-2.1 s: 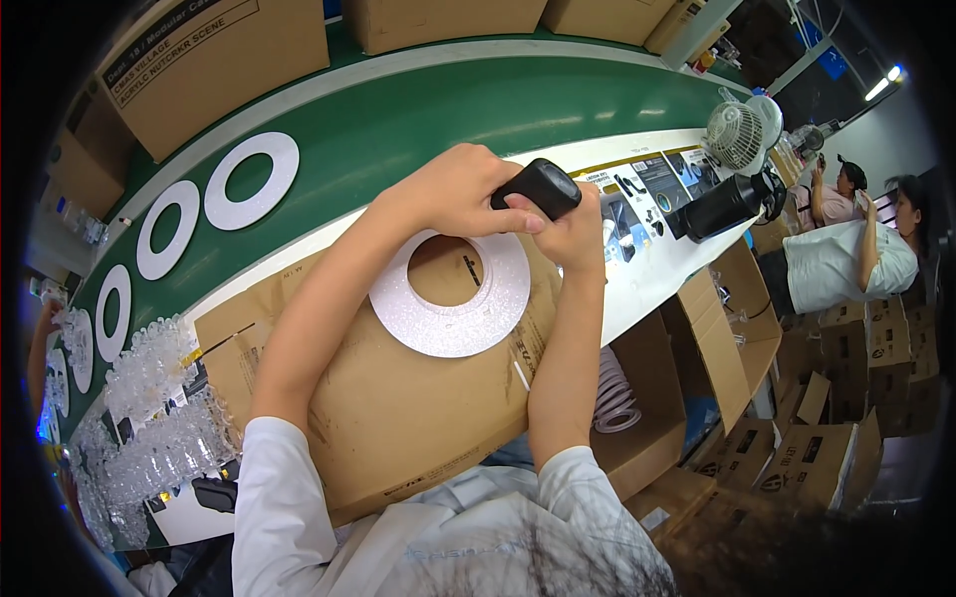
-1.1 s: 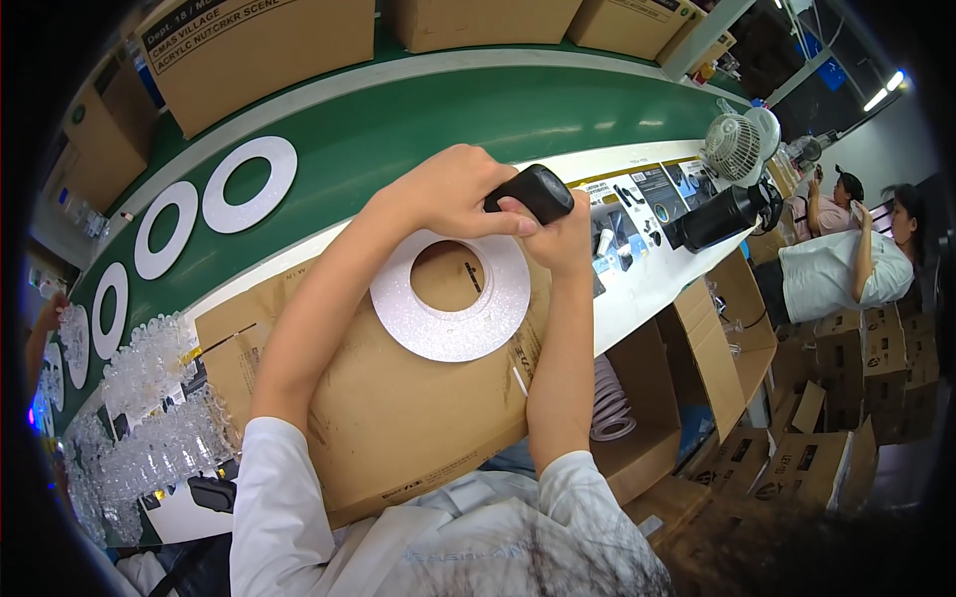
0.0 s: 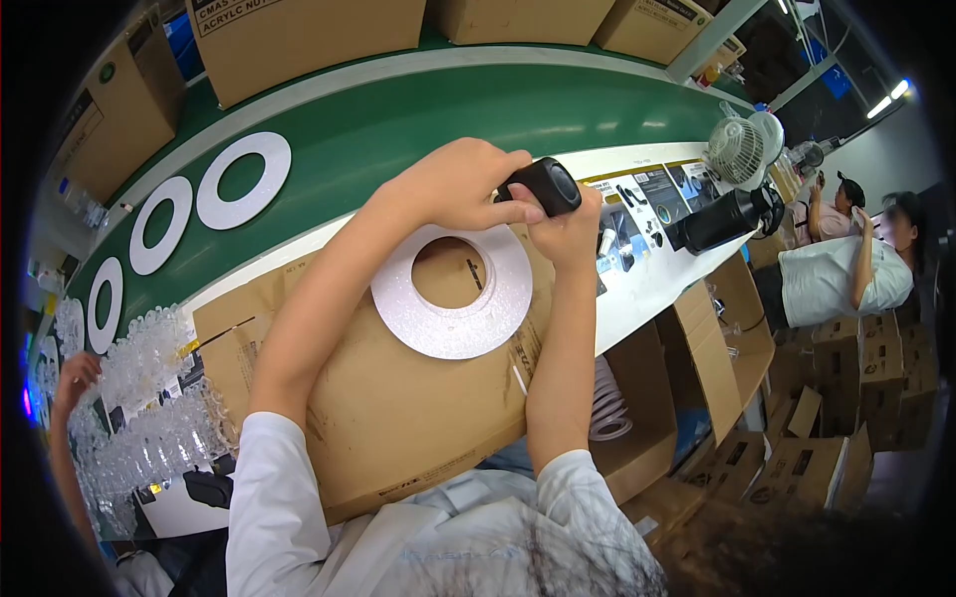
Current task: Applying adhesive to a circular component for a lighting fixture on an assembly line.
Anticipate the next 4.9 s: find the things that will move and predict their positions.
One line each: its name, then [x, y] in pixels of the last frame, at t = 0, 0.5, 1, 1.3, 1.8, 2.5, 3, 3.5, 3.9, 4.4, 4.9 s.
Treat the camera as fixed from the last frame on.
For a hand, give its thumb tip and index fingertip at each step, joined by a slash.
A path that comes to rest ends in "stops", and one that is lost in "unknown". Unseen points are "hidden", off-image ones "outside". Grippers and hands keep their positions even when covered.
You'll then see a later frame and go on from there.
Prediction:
black glue bottle: [541, 188] [540, 186] [552, 185] [572, 183] [568, 184] [558, 180] [555, 180] [575, 194] [570, 202] [565, 201] [558, 213]
left hand: [532, 218]/[503, 184] [532, 215]/[507, 185] [537, 216]/[520, 177] [541, 184]/[542, 152] [562, 185]/[571, 155] [563, 192]/[564, 168] [562, 192]/[561, 167] [581, 212]/[577, 187] [578, 213]/[574, 198] [573, 208]/[574, 193] [577, 218]/[563, 210]
right hand: [513, 191]/[521, 181] [511, 190]/[518, 178] [522, 187]/[531, 177] [565, 172]/[559, 158] [550, 175]/[561, 167] [549, 173]/[551, 166] [545, 175]/[548, 165] [558, 191]/[563, 180] [555, 199]/[556, 185] [552, 197]/[553, 184] [548, 206]/[546, 198]

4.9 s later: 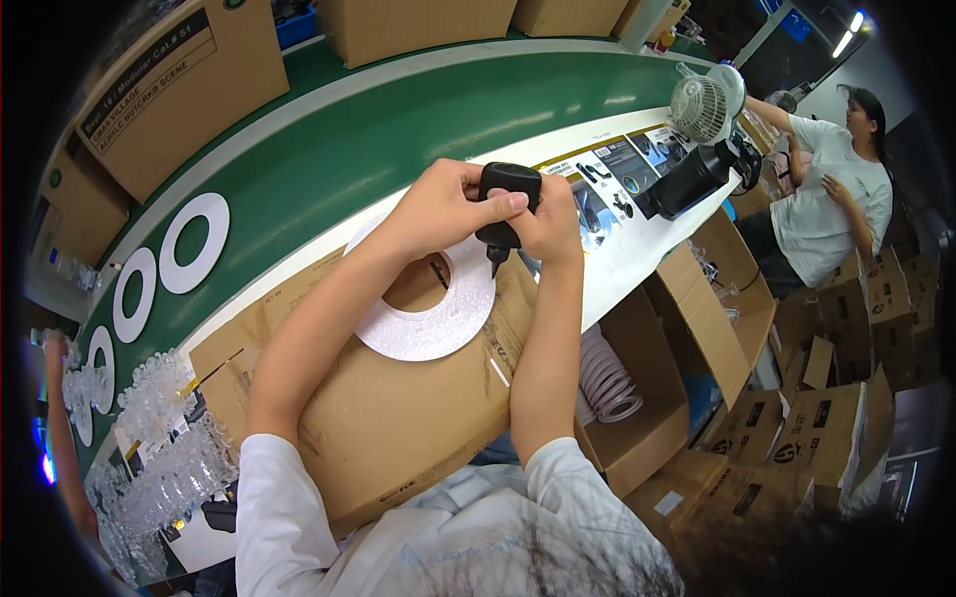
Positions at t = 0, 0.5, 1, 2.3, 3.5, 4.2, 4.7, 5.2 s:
black glue bottle: [506, 201] [504, 203] [506, 196] [435, 223] [427, 227] [467, 206] stops
left hand: [523, 203]/[513, 198] [519, 202]/[512, 199] [495, 207]/[491, 174] [427, 279]/[385, 247] [439, 259]/[388, 231] [480, 241]/[429, 216] [469, 235]/[429, 215] [471, 232]/[435, 215]
right hand: [495, 196]/[494, 189] [491, 200]/[491, 189] [494, 190]/[491, 181] [422, 222]/[420, 214] [407, 227]/[412, 220] [445, 213]/[451, 197] stops

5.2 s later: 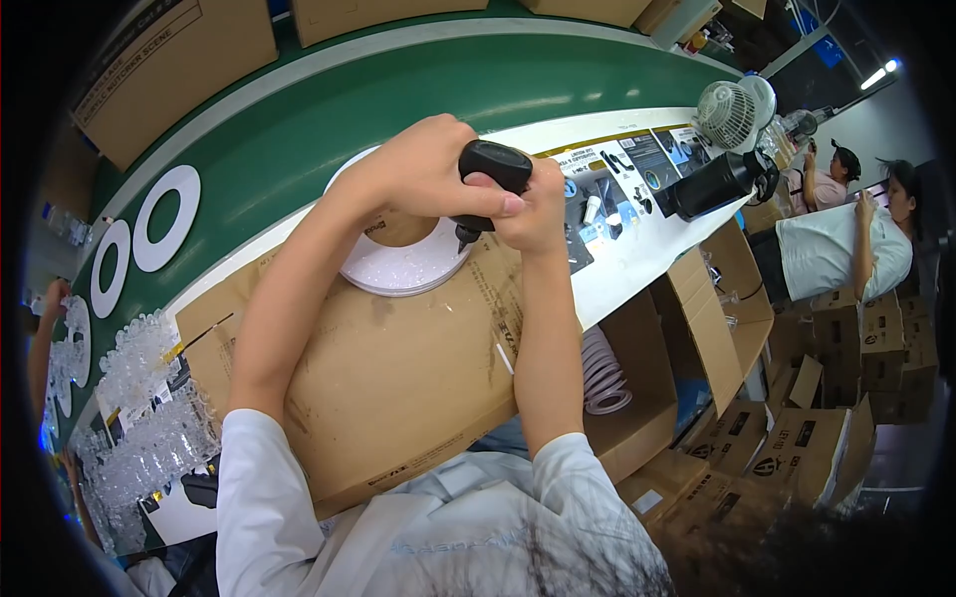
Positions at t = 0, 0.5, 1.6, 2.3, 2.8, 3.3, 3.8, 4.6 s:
black glue bottle: [488, 178] [526, 166] [506, 151] [510, 149] [506, 149] [526, 146] [526, 146] [543, 152]
left hand: [493, 208]/[454, 186] [458, 194]/[439, 147] [355, 95]/[339, 74] [510, 166]/[512, 146] [510, 166]/[508, 147] [530, 168]/[534, 136] [528, 162]/[534, 139] [403, 188]/[384, 145]
right hand: [468, 182]/[473, 172] [530, 151]/[524, 149] [498, 137]/[500, 142] [495, 137]/[504, 136] [492, 138]/[503, 136] [506, 137]/[522, 133] [505, 136]/[523, 134] [537, 132]/[542, 138]

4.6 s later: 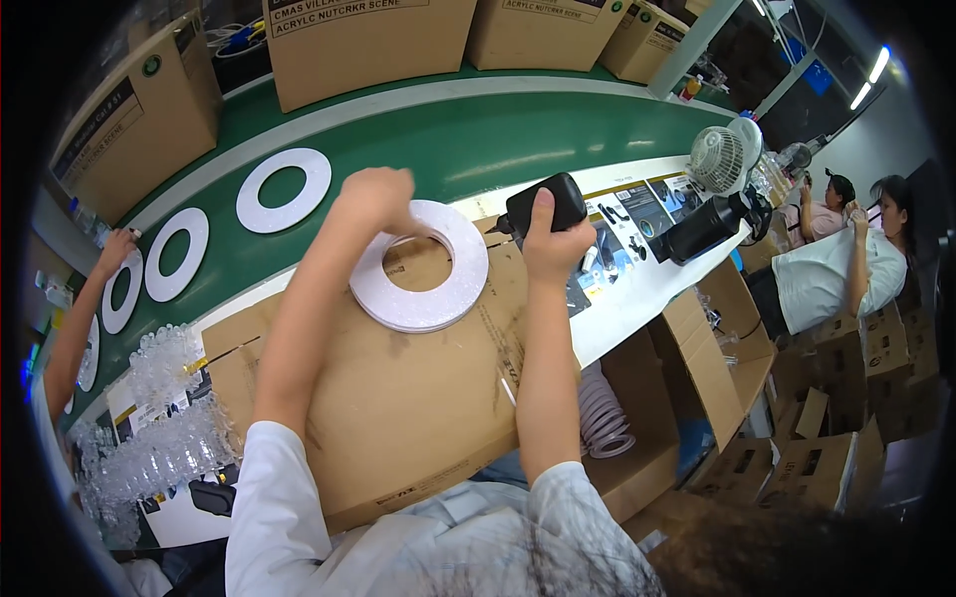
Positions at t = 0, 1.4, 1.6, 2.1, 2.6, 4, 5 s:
black glue bottle: [544, 207] [488, 237] [487, 234] [483, 235] [486, 236] [492, 248] [500, 242]
stack of white rings: [418, 267] [418, 301] stops
left hand: [421, 237]/[404, 197] [484, 272]/[444, 246] [489, 270]/[449, 238] [491, 250]/[453, 235] [496, 249]/[453, 235] [511, 262]/[463, 242] [515, 260]/[469, 251]
right hand: [538, 190]/[543, 194] [476, 234]/[474, 226] [475, 231]/[473, 224] [471, 234]/[469, 225] [473, 233]/[470, 224] [480, 244]/[478, 237] [487, 238]/[488, 230]

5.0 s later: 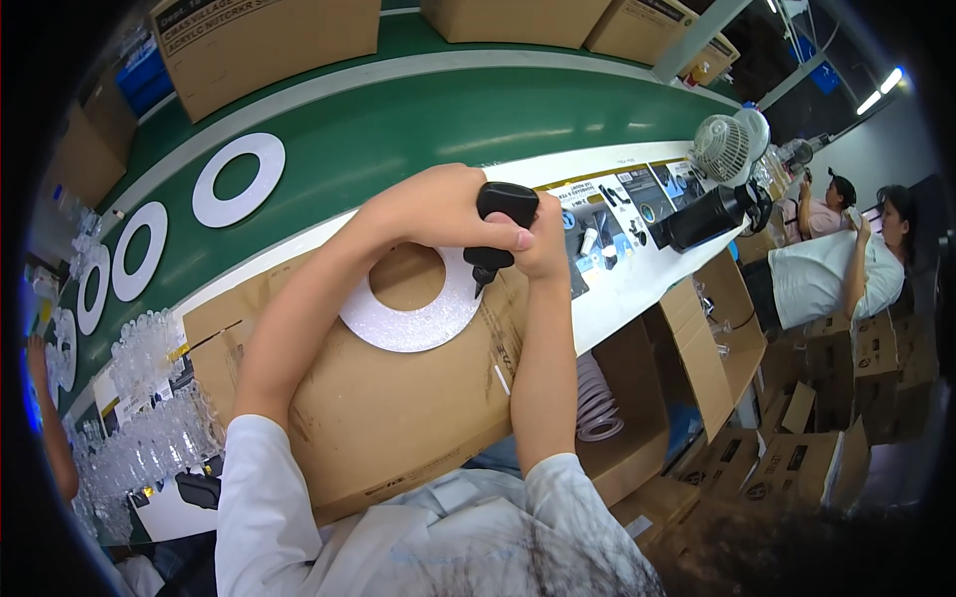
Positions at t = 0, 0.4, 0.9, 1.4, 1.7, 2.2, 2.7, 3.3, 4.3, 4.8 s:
black glue bottle: [500, 221] [500, 204] [499, 205] [503, 203] [518, 195] [531, 195] [525, 195] [523, 195] stops
left hand: [517, 241]/[467, 229] [503, 230]/[466, 207] [510, 228]/[464, 210] [506, 229]/[472, 206] [533, 219]/[532, 166] [543, 208]/[556, 178] [538, 208]/[544, 186] [540, 204]/[543, 186] [533, 197]/[544, 177] [536, 195]/[545, 176]
right hand: [487, 217]/[488, 208] [475, 205]/[486, 196] [474, 208]/[484, 197] [479, 206]/[490, 194] [491, 195]/[507, 183] [518, 191]/[523, 183] [517, 191]/[518, 183] [517, 191]/[515, 181] [511, 183]/[515, 175] [512, 183]/[515, 176]

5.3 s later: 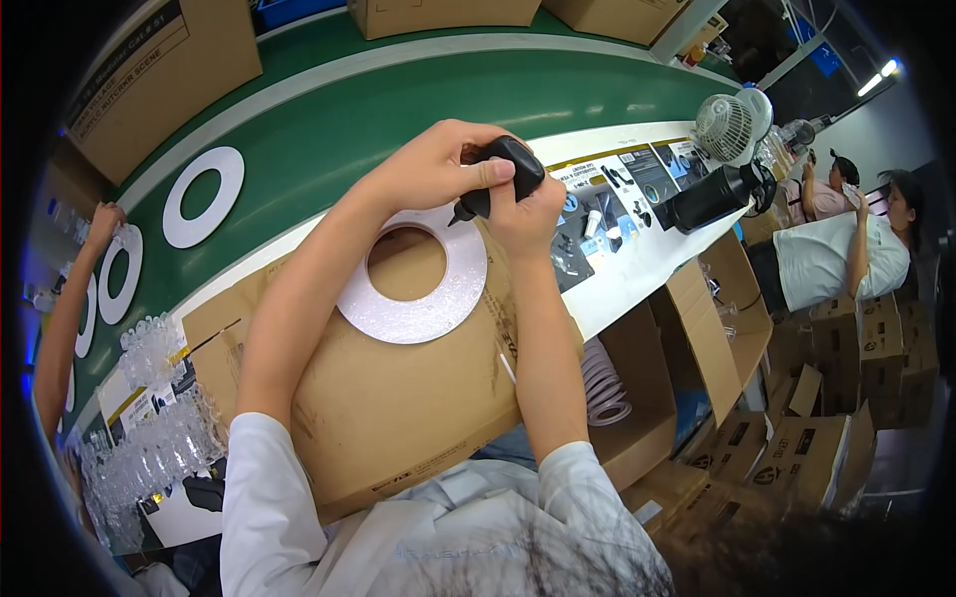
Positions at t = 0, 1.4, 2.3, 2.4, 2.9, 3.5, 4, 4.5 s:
black glue bottle: [502, 173] [531, 173] [498, 185] [498, 186] [495, 184] [504, 183] [490, 181] [490, 180]
left hand: [517, 172]/[525, 162] [388, 238]/[394, 211] [513, 201]/[473, 193] [517, 198]/[474, 193] [510, 193]/[464, 191] [520, 204]/[459, 183] [500, 196]/[465, 180] [503, 197]/[469, 181]
right hand: [494, 161]/[495, 155] [548, 153]/[530, 166] [493, 174]/[491, 181] [495, 175]/[492, 181] [487, 178]/[485, 174] [502, 172]/[495, 177] [483, 176]/[481, 171] [479, 179]/[478, 172]

